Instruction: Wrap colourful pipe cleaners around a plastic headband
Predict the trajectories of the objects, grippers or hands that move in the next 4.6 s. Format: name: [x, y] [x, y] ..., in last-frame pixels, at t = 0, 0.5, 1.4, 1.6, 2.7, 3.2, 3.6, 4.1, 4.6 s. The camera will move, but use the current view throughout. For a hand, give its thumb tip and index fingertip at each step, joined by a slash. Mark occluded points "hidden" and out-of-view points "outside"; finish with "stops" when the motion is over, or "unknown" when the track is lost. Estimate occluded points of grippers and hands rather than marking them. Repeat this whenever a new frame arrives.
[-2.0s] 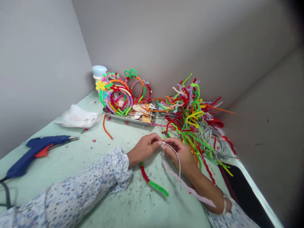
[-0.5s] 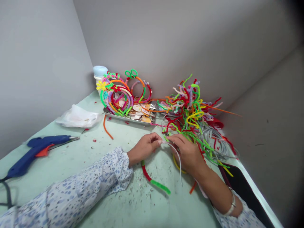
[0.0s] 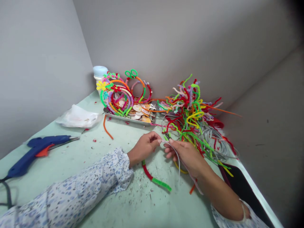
pale pink pipe cleaner: [185, 168] [183, 166] [177, 136] [177, 135] [178, 138] [177, 139] [177, 139] [178, 138] [180, 140]
left hand: [162, 141]/[161, 143] [164, 143]/[163, 145] [162, 144]/[162, 147] [162, 144]/[162, 146] [162, 145]/[164, 147] stops
right hand: [169, 140]/[164, 146] [169, 140]/[166, 144] [168, 145]/[166, 147] [168, 145]/[166, 147] stops

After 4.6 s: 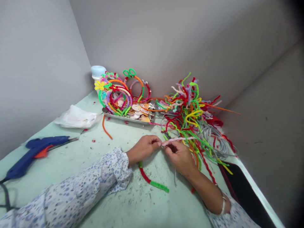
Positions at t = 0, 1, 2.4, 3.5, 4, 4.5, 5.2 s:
pale pink pipe cleaner: [180, 139] [181, 142] [184, 179] [183, 180] stops

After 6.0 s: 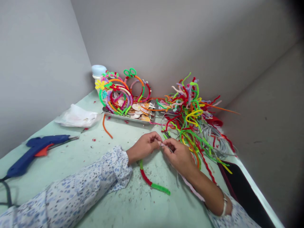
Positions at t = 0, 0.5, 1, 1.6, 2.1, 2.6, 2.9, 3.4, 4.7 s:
pale pink pipe cleaner: [184, 179] [183, 177] [183, 176] [182, 175] [182, 175] [181, 176] [179, 174] [180, 174] [163, 145]

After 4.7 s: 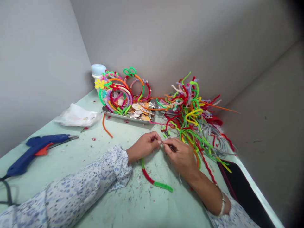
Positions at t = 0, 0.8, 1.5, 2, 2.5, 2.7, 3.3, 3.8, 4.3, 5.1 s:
pale pink pipe cleaner: [162, 144] [163, 144] [162, 144] [162, 144] [162, 145] [162, 145] [163, 144] [165, 141] [169, 137] [172, 135]
right hand: [167, 145]/[162, 144] [167, 145]/[163, 144] [166, 145]/[163, 144] [166, 145]/[163, 144] [167, 145]/[163, 144] [167, 145]/[163, 144] [166, 145]/[163, 144] [166, 144]/[165, 143] [167, 144]/[167, 144] [167, 143]/[167, 139]

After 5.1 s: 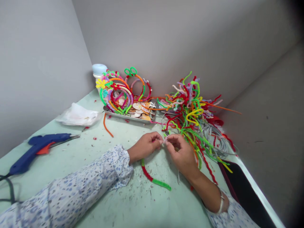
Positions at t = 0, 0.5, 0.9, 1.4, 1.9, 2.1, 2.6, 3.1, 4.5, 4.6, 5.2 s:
pale pink pipe cleaner: [173, 134] [179, 134] [176, 135] [183, 136] [193, 143] [194, 147] [184, 131] [187, 137] [186, 125] [187, 130] [183, 127]
left hand: [163, 142]/[163, 144] [164, 142]/[166, 144] [164, 142]/[165, 144] [164, 144]/[166, 146] [164, 144]/[166, 145] [163, 143]/[165, 146] [162, 138]/[163, 138] [160, 139]/[163, 138] [162, 138]/[161, 137] stops

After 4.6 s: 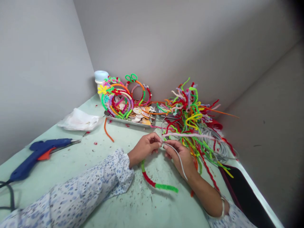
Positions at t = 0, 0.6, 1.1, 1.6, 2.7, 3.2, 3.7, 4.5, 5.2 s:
headband partly wrapped in green and red: [146, 178] [148, 177] [152, 175] [152, 175] [158, 174] [161, 179] [161, 179] [161, 177] [160, 177]
pale pink pipe cleaner: [187, 135] [183, 132] [173, 124] [180, 126] [179, 125] [177, 123] [179, 131] [179, 138] [180, 135]
left hand: [163, 144]/[162, 143] [163, 143]/[160, 142] [161, 140]/[160, 139] [160, 141]/[159, 140] [161, 140]/[161, 141] [160, 136]/[159, 140] [161, 137]/[160, 142] stops
right hand: [166, 145]/[164, 143] [165, 142]/[164, 143] [163, 139]/[161, 141] stops

